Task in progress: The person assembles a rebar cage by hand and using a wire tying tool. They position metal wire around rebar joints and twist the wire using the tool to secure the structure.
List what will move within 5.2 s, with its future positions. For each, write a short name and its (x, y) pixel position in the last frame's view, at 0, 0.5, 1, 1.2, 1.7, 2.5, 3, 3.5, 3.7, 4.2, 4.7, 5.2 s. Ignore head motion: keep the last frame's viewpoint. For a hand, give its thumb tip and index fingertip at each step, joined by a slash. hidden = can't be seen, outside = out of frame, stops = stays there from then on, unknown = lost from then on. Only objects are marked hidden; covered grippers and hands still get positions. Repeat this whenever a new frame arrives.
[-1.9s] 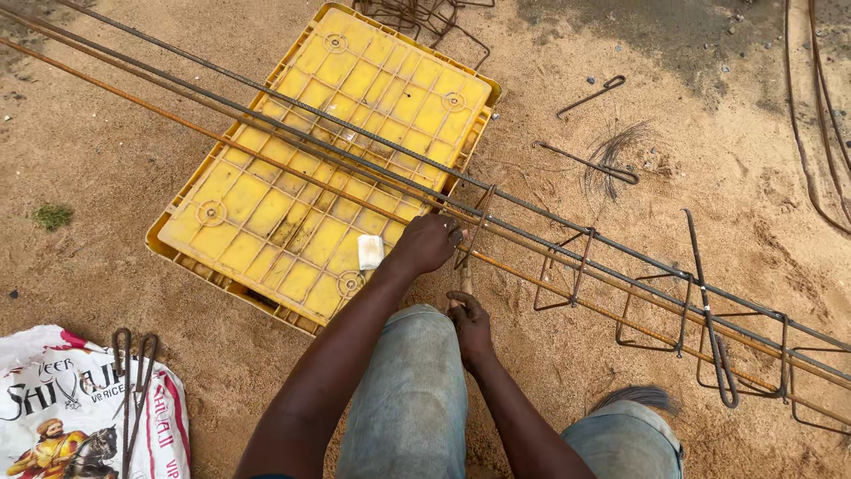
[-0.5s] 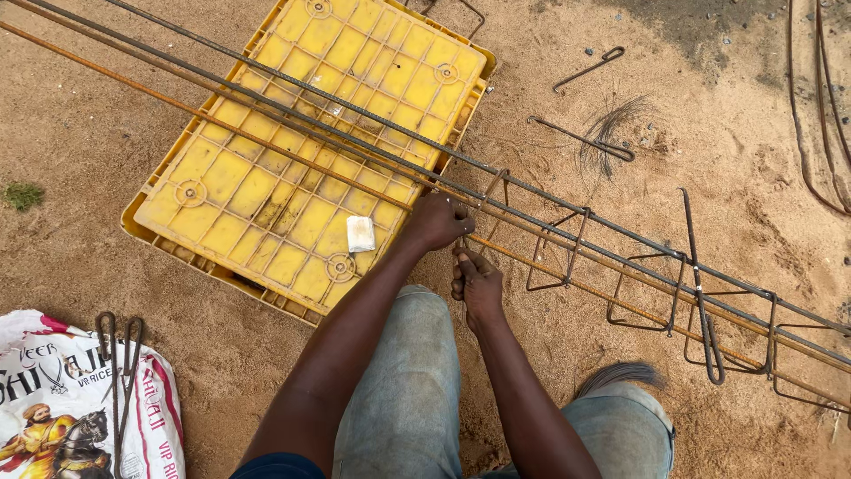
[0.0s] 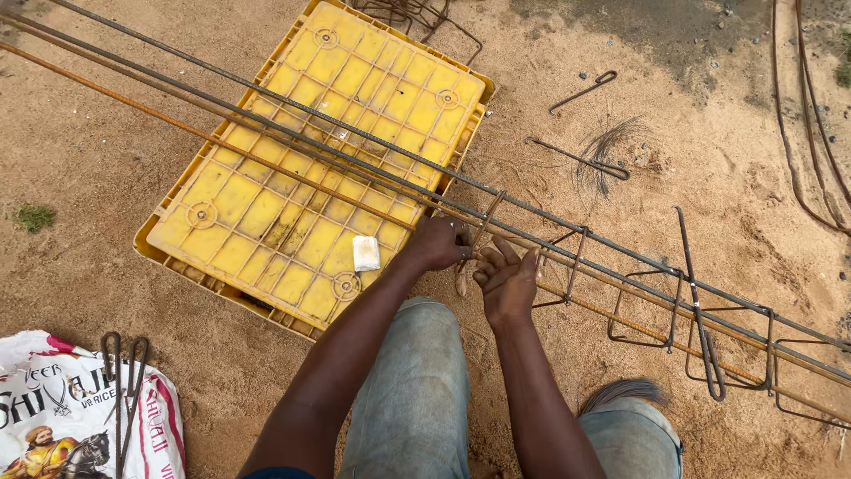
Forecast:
long steel tying hook with white marks: (697, 303) (697, 303) (697, 303) (692, 303) (524, 337) (550, 354) (505, 372) (657, 274) stops
short piece of thin binding wire: (475, 253) (470, 253) (473, 268) (465, 257) (471, 255) (466, 252) (465, 254) (457, 254) hidden hidden hidden hidden
left hand: (472, 256)/(465, 249) (472, 256)/(462, 243) (467, 275)/(465, 252) (471, 251)/(467, 241) (474, 255)/(473, 243) (463, 239)/(457, 238) (457, 258)/(459, 244) (453, 265)/(447, 244) (447, 251)/(442, 247) (436, 231)/(433, 240) (443, 224)/(436, 237) (468, 232)/(456, 247)
right hand: (520, 250)/(497, 241) (476, 271)/(483, 246) (498, 274)/(485, 291) (691, 319)/(728, 313) (535, 382)/(545, 373) (581, 365)/(582, 402) (531, 388)/(536, 425) (659, 314)/(675, 303) (772, 391)/(768, 394) (695, 432)/(691, 448) (739, 452)/(733, 453) outside

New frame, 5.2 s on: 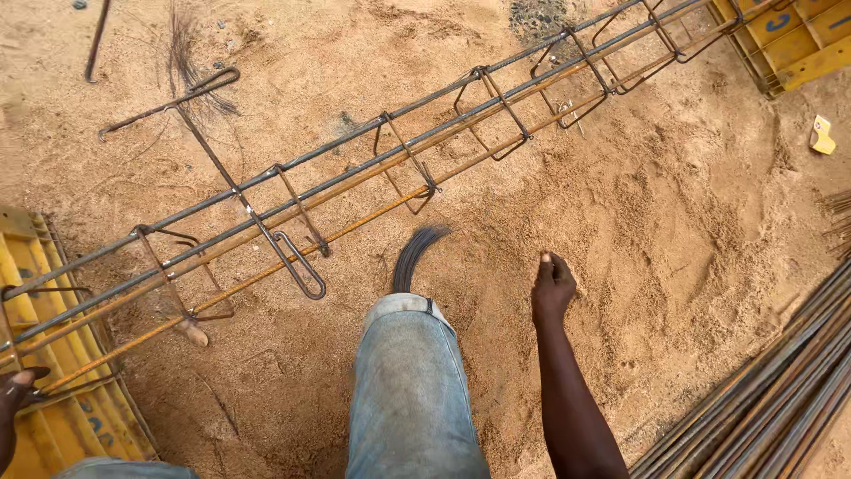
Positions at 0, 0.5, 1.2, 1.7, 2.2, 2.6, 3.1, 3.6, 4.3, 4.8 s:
short piece of thin binding wire: (547, 253) (175, 428) outside outside (9, 320) (8, 320) outside outside outside (15, 268)
left hand: (46, 361)/(72, 373) (101, 438)/(161, 414) outside (8, 271)/(16, 289) (22, 280)/(19, 293) (34, 282)/(26, 299) (8, 282)/(6, 285) (6, 278)/outside outside outside
right hand: (546, 260)/(544, 258) (188, 445)/(199, 424) outside outside outside outside outside outside outside (9, 266)/(47, 254)

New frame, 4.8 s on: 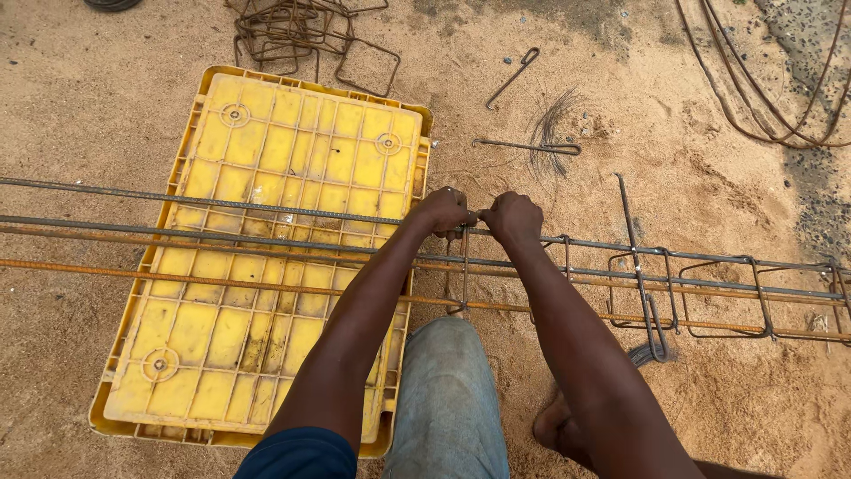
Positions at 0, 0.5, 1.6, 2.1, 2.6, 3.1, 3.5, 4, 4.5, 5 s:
long steel tying hook with white marks: (637, 267) (637, 267) (637, 266) (644, 262) (568, 271) (574, 177) (585, 189) (592, 253) (641, 305) (623, 313)
short piece of thin binding wire: (476, 217) (475, 226) (482, 221) (475, 204) (468, 220) (464, 231) (464, 228) (464, 224) hidden hidden
left hand: (475, 221)/(461, 222) (475, 221)/(461, 220) (481, 228)/(475, 208) (479, 207)/(471, 208) (473, 202)/(459, 181) (454, 238)/(464, 228) (456, 232)/(457, 233) (453, 237)/(462, 225) (474, 256)/(463, 232) (478, 253)/(469, 226)
right hand: (477, 214)/(491, 218) (461, 235)/(484, 235) (622, 247)/(626, 255) (645, 281)/(656, 280) (588, 296)/(605, 298) (601, 187)/(613, 157) (618, 210)/(653, 186) (605, 244)/(640, 272) (608, 324)/(606, 360) (597, 305)/(576, 298)

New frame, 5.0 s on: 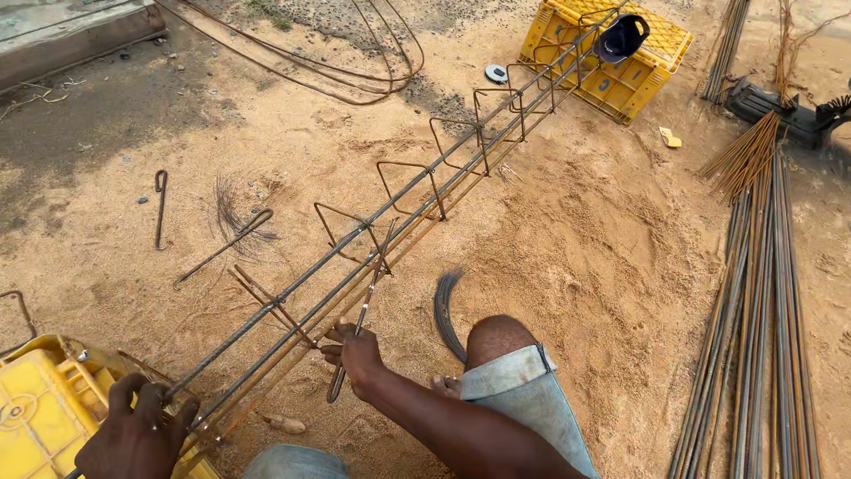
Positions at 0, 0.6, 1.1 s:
long steel tying hook with white marks: (366, 305) (439, 296) (440, 363)
long rebar cage with square stirrups: (286, 326) (270, 355) (279, 337)
left hand: (194, 402)/(162, 393) (172, 377)/(152, 386) (160, 381)/(147, 393)
right hand: (342, 321)/(333, 327) (422, 315)/(428, 339) (451, 374)/(462, 353)

